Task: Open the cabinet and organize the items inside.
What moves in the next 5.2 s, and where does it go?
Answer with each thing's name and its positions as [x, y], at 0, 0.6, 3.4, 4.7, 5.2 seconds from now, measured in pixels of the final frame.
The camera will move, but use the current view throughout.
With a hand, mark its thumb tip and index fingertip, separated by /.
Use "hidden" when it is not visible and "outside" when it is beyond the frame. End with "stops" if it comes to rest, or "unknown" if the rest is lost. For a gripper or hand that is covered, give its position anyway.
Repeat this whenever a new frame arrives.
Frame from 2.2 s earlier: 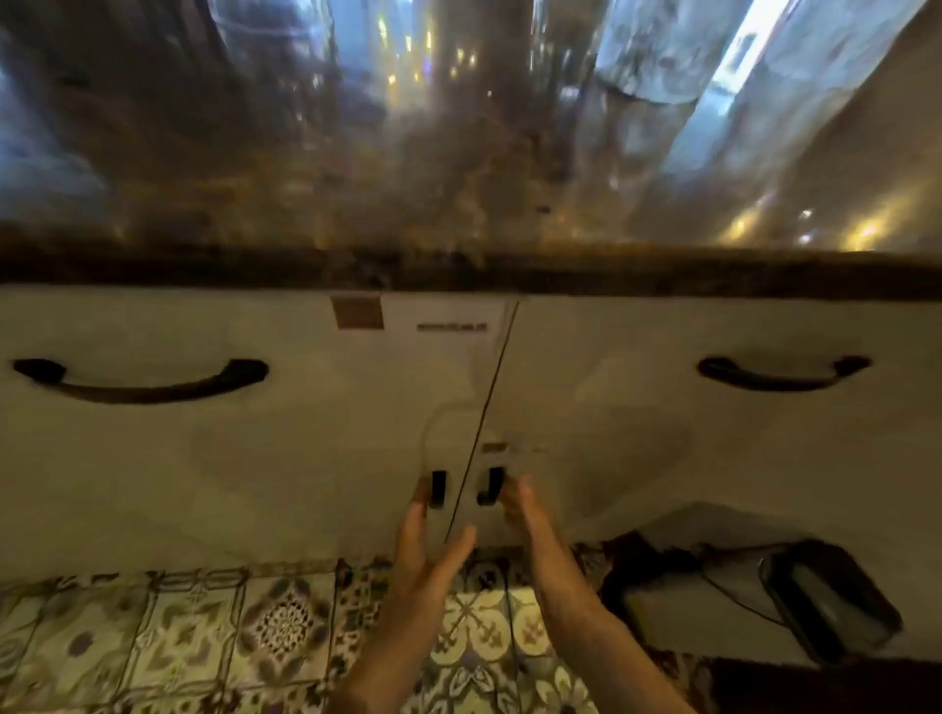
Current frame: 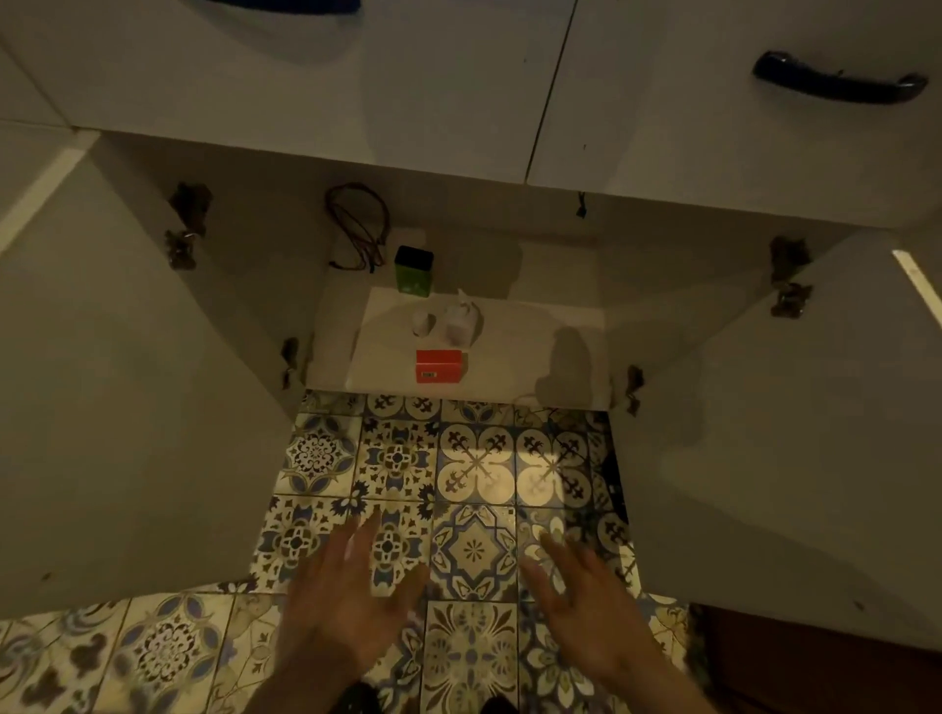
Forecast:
small red box: [439, 365] [439, 365] [351, 272] [345, 280] [345, 280]
white pump bottle: [461, 321] [461, 321] [334, 301] stops
green tin with black lid: [414, 271] [414, 271] [414, 271] [415, 273] [345, 326]

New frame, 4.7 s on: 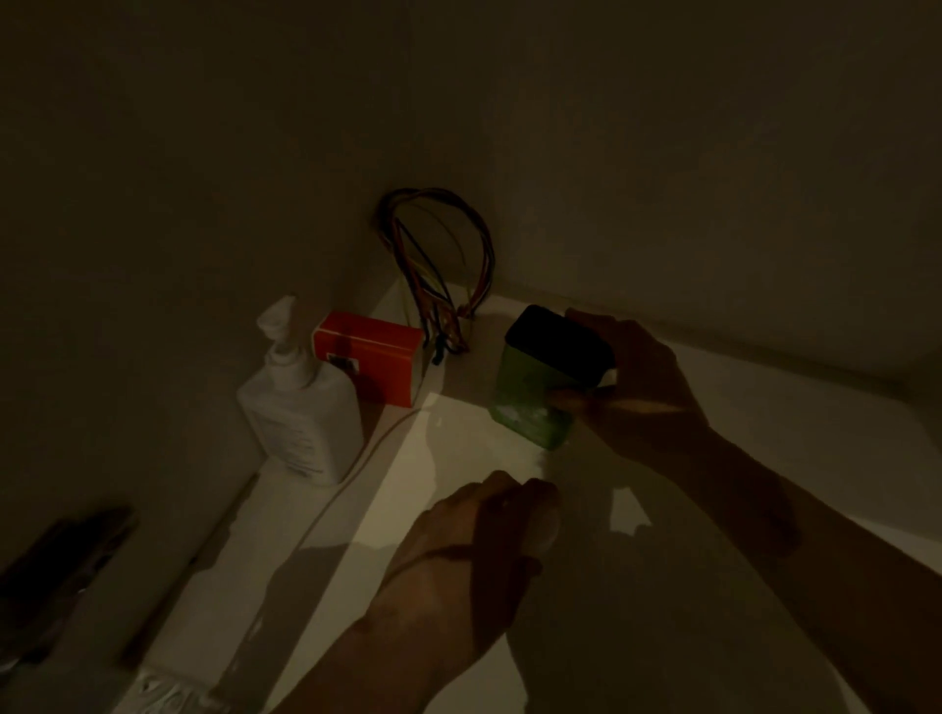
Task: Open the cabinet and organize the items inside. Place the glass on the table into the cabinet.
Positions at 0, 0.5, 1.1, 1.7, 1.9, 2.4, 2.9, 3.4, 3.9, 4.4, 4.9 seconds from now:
green tin with black lid: [549, 377] [321, 491] [243, 463] [244, 474] [244, 474] [244, 474] [244, 474] [244, 474] hidden hidden hidden
small white jar: [539, 527] hidden hidden [213, 576] [213, 576] [213, 576] [213, 576] [213, 576] hidden hidden hidden
left hand: [541, 560]/[560, 486] [280, 590]/[304, 520] [235, 571]/[260, 479] [607, 650]/[563, 507] [658, 586]/[611, 459] [668, 574]/[615, 444] outside unknown
right hand: [553, 395]/[573, 314] [320, 544]/[339, 436] [281, 516]/[276, 416] [608, 531]/[637, 478] [691, 549]/[719, 491] [717, 526]/[725, 466] outside unknown

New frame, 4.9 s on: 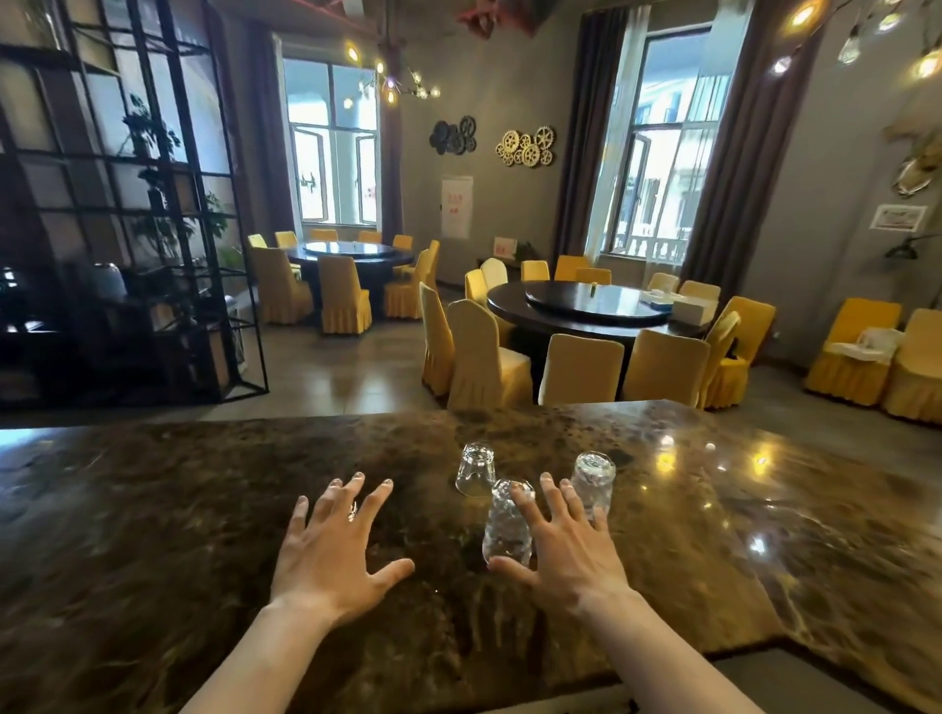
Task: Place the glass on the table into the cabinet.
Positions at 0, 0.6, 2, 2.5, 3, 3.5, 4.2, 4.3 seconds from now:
short clear glass: [350, 511] [356, 537] [445, 512] [445, 512] hidden hidden [448, 527] [446, 530]
short clear glass: [475, 468] [475, 468] [482, 462] [482, 447] [513, 453] [519, 452] [514, 463] [508, 460]
tall frosted glass: [508, 524] [520, 507] stops
tall frosted glass: [592, 486] [592, 486] [592, 486] [589, 458] [597, 473] [604, 483] [562, 440] [562, 440]
left hand: [415, 553]/[385, 471] [330, 532]/[369, 509] [496, 460]/[496, 412] [501, 453]/[477, 427] [533, 463]/[517, 424] [539, 461]/[516, 412] [468, 510]/[475, 468] [465, 512]/[470, 469]
right hand: [488, 557]/[512, 480] [550, 541]/[515, 520] [581, 494]/[546, 442] [593, 474]/[588, 443] [574, 490]/[587, 476] [629, 496]/[622, 485] [523, 462]/[496, 439] [516, 459]/[487, 435]

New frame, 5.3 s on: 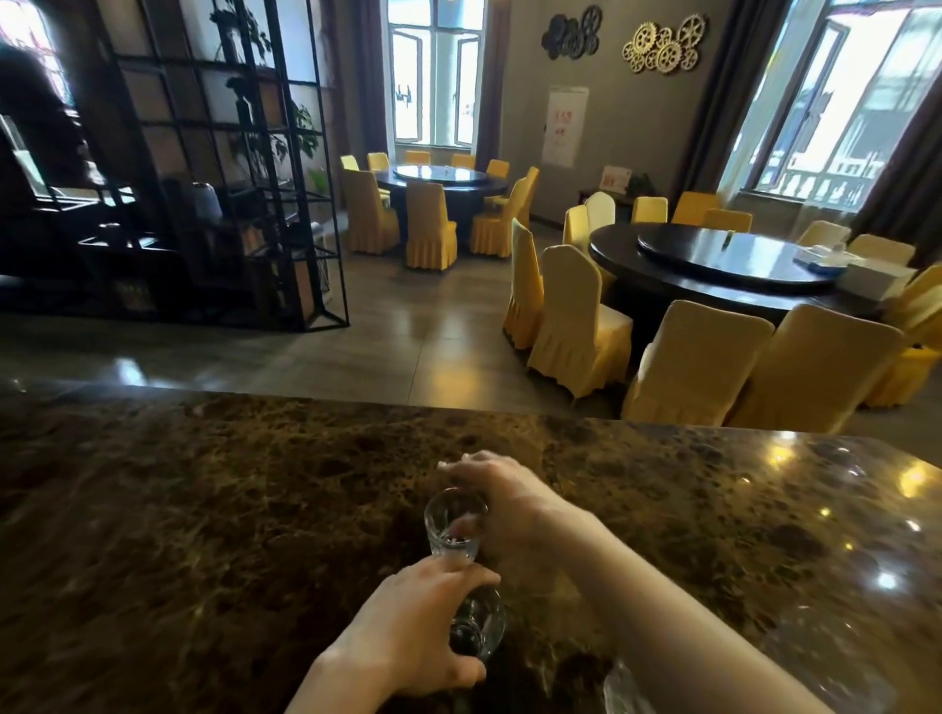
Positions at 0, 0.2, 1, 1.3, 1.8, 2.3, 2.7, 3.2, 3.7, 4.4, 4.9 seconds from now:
short clear glass: [474, 618] [494, 620] [470, 628] [470, 628] [470, 628] [470, 628] [470, 628] [470, 628] [443, 628] outside outside
short clear glass: [456, 524] [458, 527] [458, 527] [458, 527] [458, 527] [458, 527] [458, 527] [458, 527] [465, 529] [381, 661] outside
tall frosted glass: [630, 689] [630, 689] [620, 648] [585, 604] [587, 605] [588, 605] [593, 604] [583, 612] stops
tall frosted glass: [824, 662] [824, 662] [697, 550] [581, 501] [563, 499] [559, 499] [565, 499] [559, 509] stops
left hand: [492, 663]/[503, 560] [564, 661]/[553, 549] [672, 691]/[648, 563] [628, 641]/[602, 529] [620, 641]/[607, 529] [620, 640]/[608, 526] [624, 640]/[607, 528] [542, 579]/[522, 497] [469, 558]/[502, 486] outside/[420, 589] outside
right hand: [453, 525]/[438, 459] [596, 531]/[586, 460] [674, 573]/[649, 479] [562, 521]/[549, 442] [553, 523]/[539, 445] [551, 522]/[540, 447] [558, 511]/[561, 446] [619, 571]/[618, 532] [435, 633]/[417, 565] outside outside

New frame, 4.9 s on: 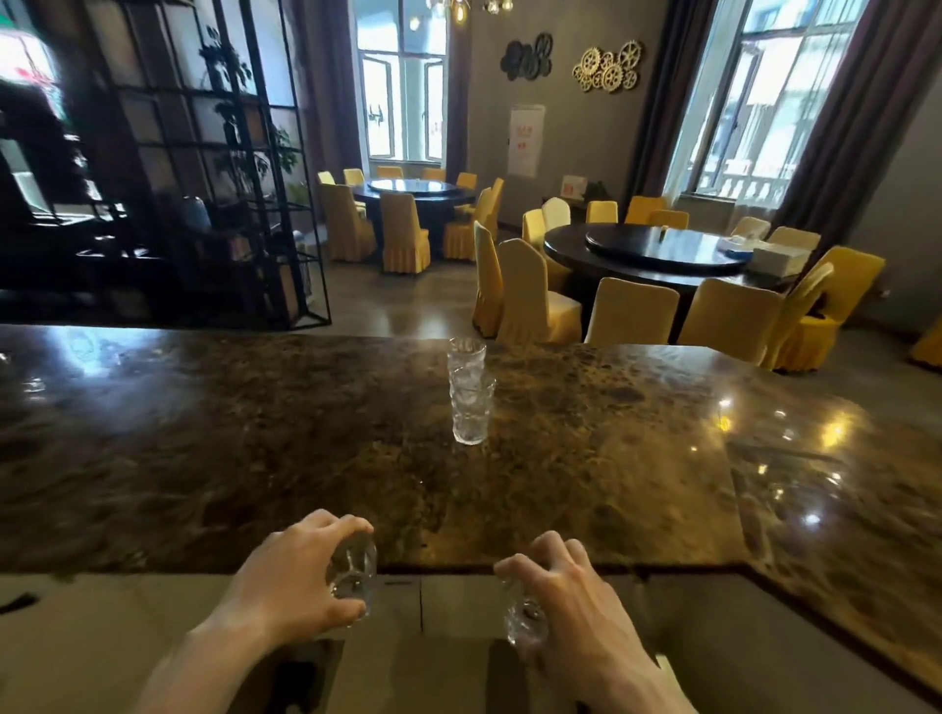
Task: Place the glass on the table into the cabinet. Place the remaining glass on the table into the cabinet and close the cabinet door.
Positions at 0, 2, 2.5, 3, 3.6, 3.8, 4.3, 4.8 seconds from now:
short clear glass: [525, 612] hidden hidden [404, 694] stops
short clear glass: [350, 571] [394, 661] [414, 641] [411, 651] stops
left hand: [375, 607]/[380, 520] [401, 680]/[399, 643] [421, 660]/[418, 627] [417, 645]/[405, 614] outside/[399, 699] outside outside/[406, 678] [405, 529]/[371, 415]

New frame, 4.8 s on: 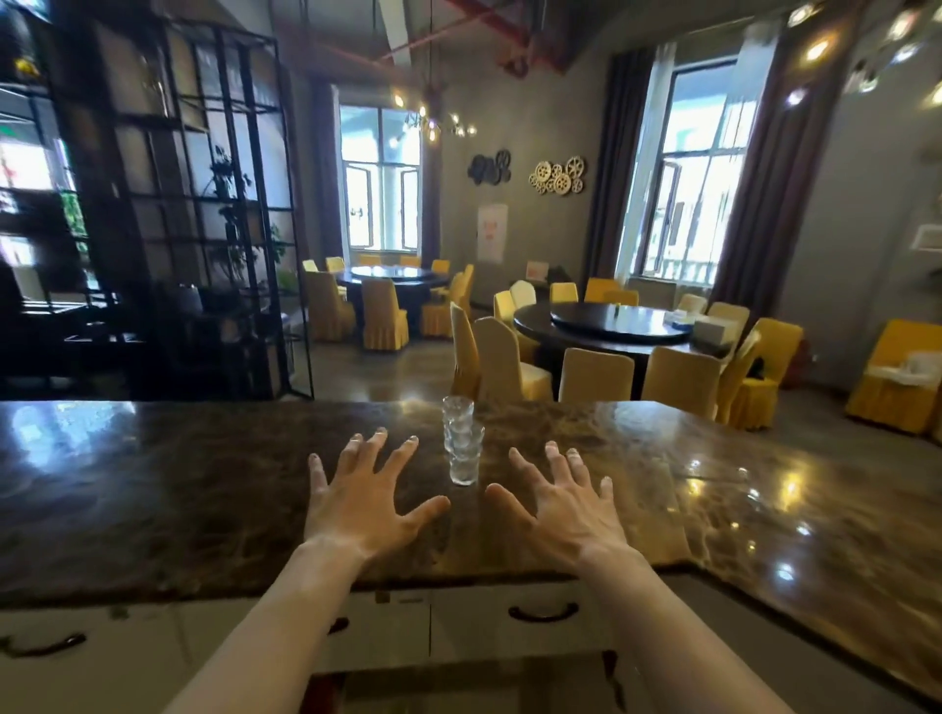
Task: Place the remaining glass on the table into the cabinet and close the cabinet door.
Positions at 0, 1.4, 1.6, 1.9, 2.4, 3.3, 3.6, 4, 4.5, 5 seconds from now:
tall frosted glass: [465, 453] [465, 453] [463, 453] [465, 458] [495, 461] [546, 630] outside outside outside [450, 691]
tall frosted glass: [458, 417] [458, 417] [458, 417] [462, 421] [418, 425] [426, 627] outside outside outside outside
left hand: [443, 498]/[413, 433] [437, 431]/[432, 389] [450, 428]/[455, 382] [463, 427]/[481, 397] [425, 434]/[433, 393] [449, 658]/[443, 574] outside/[408, 675] outside outside outside
right hand: [495, 486]/[515, 446] [458, 449]/[473, 407] [454, 453]/[459, 408] [456, 448]/[463, 406] [475, 448]/[484, 417] [532, 643]/[529, 563] outside/[495, 670] outside outside outside/[451, 670]

